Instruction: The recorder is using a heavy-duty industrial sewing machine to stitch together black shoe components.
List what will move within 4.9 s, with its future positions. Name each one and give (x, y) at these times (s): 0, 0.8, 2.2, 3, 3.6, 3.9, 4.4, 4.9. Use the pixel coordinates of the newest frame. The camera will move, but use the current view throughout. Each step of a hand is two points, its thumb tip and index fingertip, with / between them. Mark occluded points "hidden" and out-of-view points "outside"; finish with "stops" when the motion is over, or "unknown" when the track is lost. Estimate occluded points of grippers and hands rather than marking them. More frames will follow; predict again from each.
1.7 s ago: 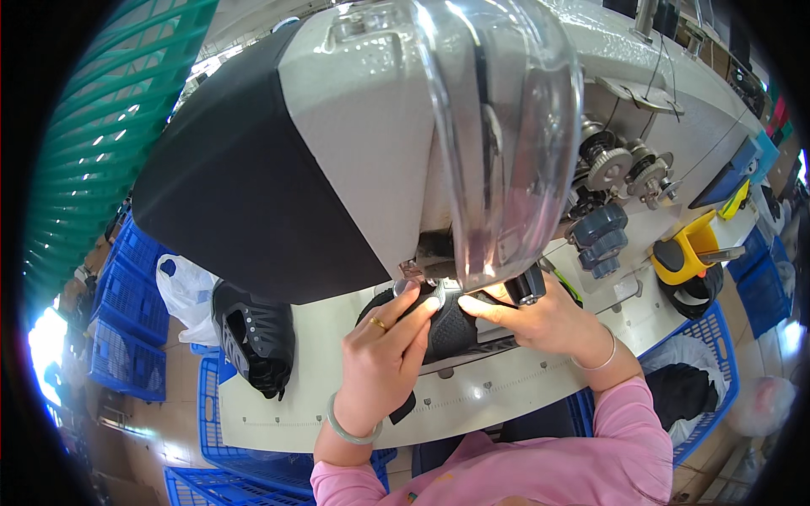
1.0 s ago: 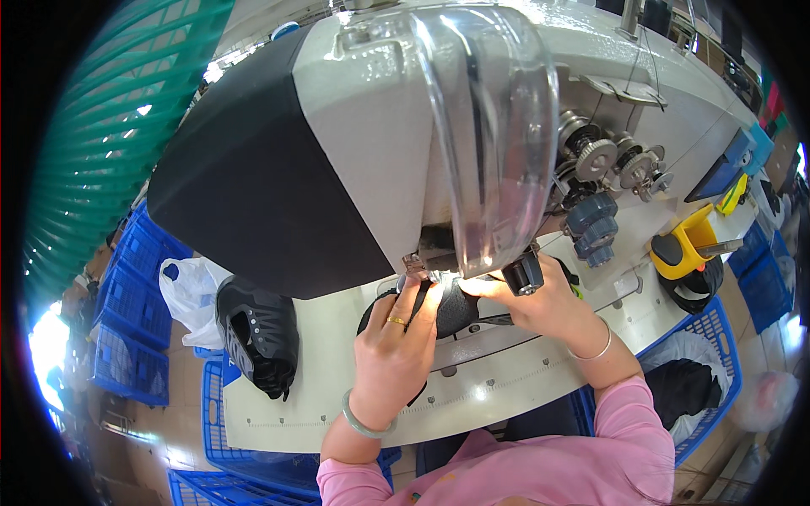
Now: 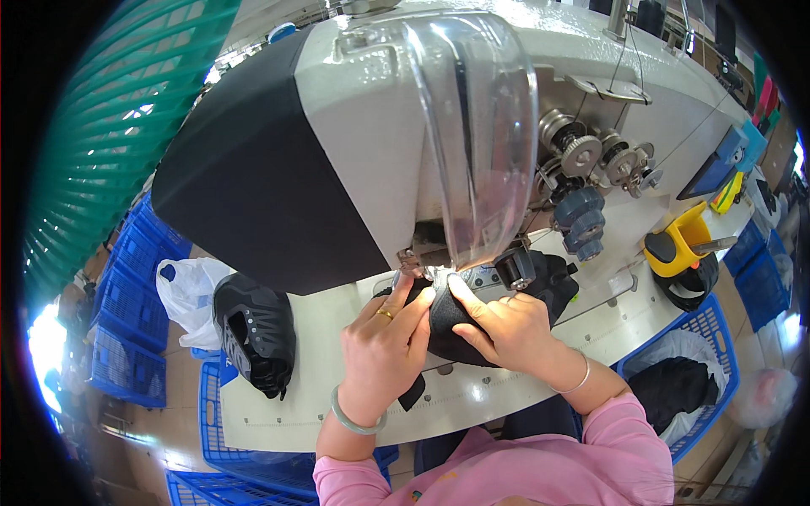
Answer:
black shoe upper with toe strip: (453, 324) (461, 317) (458, 322) (461, 323) (465, 314) (457, 306) (462, 313) (455, 304)
left hand: (421, 314)/(427, 295) (425, 310)/(428, 288) (411, 328)/(431, 297) (415, 327)/(432, 303) (418, 313)/(435, 292) (412, 311)/(419, 289) (418, 319)/(432, 294) (414, 309)/(424, 292)
right hand: (456, 328)/(455, 281) (464, 316)/(467, 285) (478, 309)/(456, 298) (475, 325)/(459, 313) (468, 311)/(460, 297) (480, 305)/(452, 300) (478, 314)/(457, 294) (477, 312)/(459, 295)

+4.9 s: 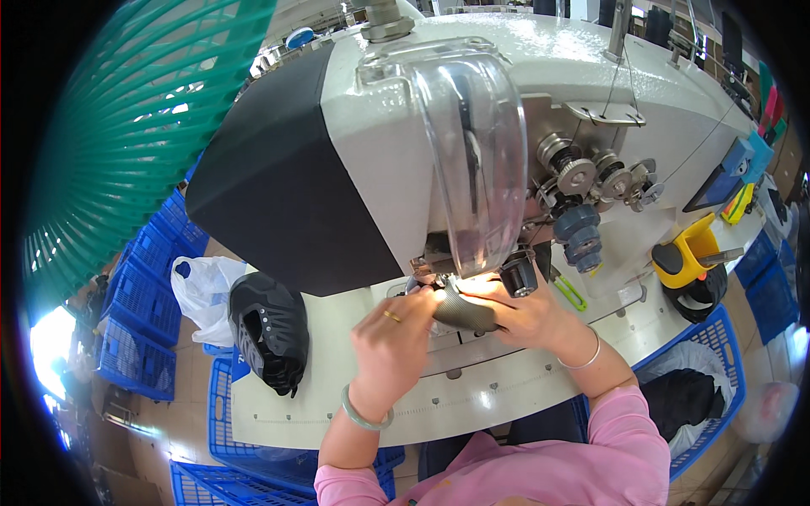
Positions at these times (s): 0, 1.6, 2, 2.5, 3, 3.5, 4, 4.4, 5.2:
right hand: (486, 318)/(469, 301) (463, 343)/(453, 313) (480, 333)/(465, 314) (485, 330)/(469, 310) (479, 330)/(467, 310) (457, 340)/(451, 316) (480, 337)/(465, 312) (476, 336)/(464, 309) (483, 346)/(464, 323)

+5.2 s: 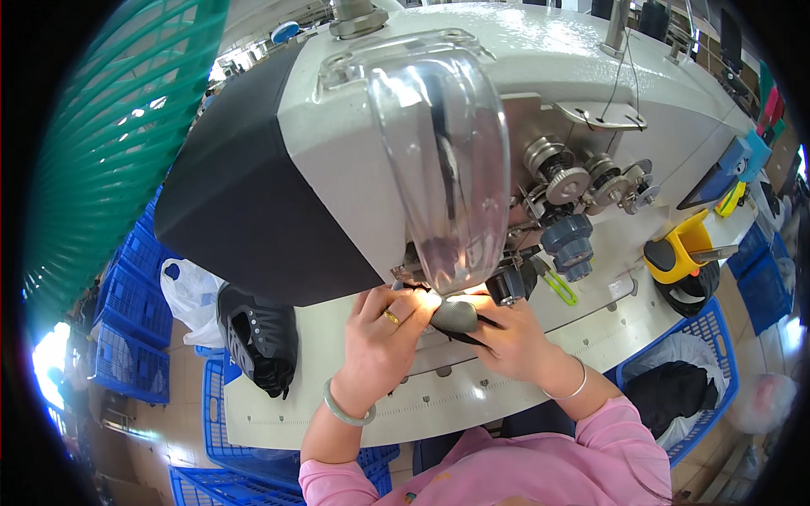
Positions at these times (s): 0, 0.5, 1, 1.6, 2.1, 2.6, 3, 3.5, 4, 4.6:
left hand: (419, 322)/(433, 302) (415, 320)/(434, 300) (415, 316)/(431, 295) (419, 295)/(420, 285) (418, 321)/(430, 303) (419, 319)/(429, 301) (415, 314)/(423, 296) (416, 317)/(429, 299) (418, 313)/(423, 294) (417, 317)/(428, 298)
right hand: (473, 343)/(453, 320) (476, 332)/(461, 313) (467, 335)/(458, 311) (442, 332)/(438, 308) (461, 336)/(452, 317) (469, 332)/(456, 308) (474, 326)/(455, 305) (467, 325)/(451, 303) (469, 304)/(468, 284) (461, 299)/(463, 283)

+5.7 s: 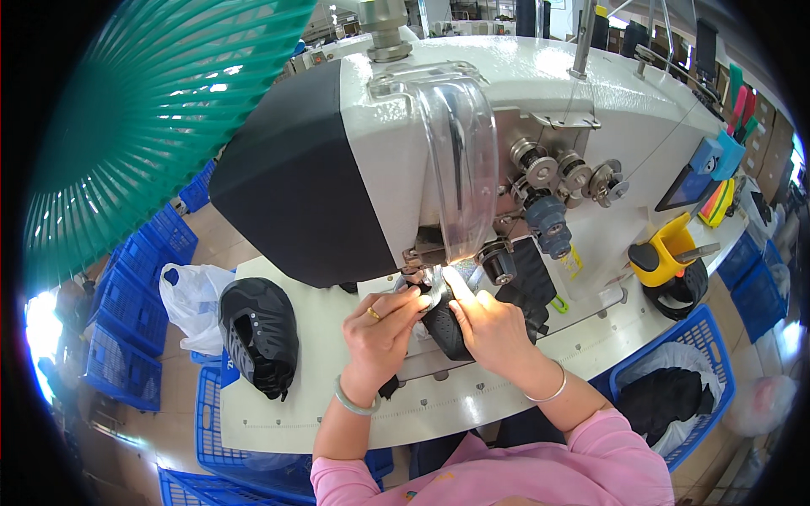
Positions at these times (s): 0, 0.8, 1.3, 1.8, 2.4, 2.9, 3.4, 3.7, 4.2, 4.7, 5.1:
black shoe upper with toe strip: (453, 319) (450, 314) (450, 311) (458, 307) (461, 301) (433, 285) (426, 291) (424, 285) (418, 278) (408, 323) (396, 378)
left hand: (415, 314)/(422, 300) (415, 299)/(416, 287) (412, 305)/(418, 296) (418, 302)/(423, 294) (420, 304)/(424, 296) (387, 276)/(386, 273) (397, 276)/(395, 286) (397, 272)/(395, 284) (388, 269)/(390, 263) (331, 234)/(316, 215) (362, 331)/(349, 326)
right hand: (451, 309)/(451, 277) (450, 300)/(463, 297) (451, 298)/(463, 301) (452, 288)/(464, 285) (438, 282)/(436, 256) (454, 301)/(458, 276) (464, 307)/(453, 282) (466, 300)/(453, 276) (468, 290)/(463, 280) (477, 258)/(468, 234) (399, 345)/(381, 316)

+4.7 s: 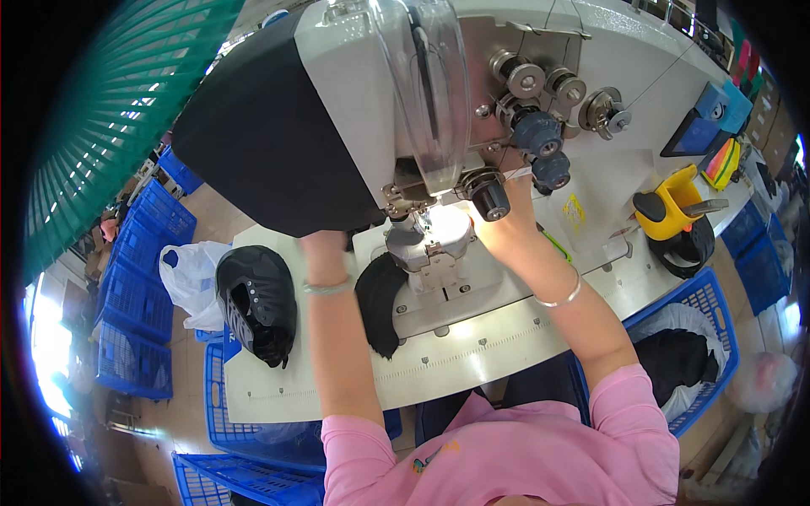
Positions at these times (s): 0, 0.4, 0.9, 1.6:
black shoe upper with toe strip: (403, 277) (390, 336) (453, 355) (461, 352)
left hand: (321, 193)/(304, 176) (352, 286)/(338, 282) (421, 293)/(436, 310) (415, 306)/(438, 303)
right hand: (473, 208)/(463, 183) (392, 299)/(372, 270) (447, 290)/(442, 312) (445, 278)/(442, 309)

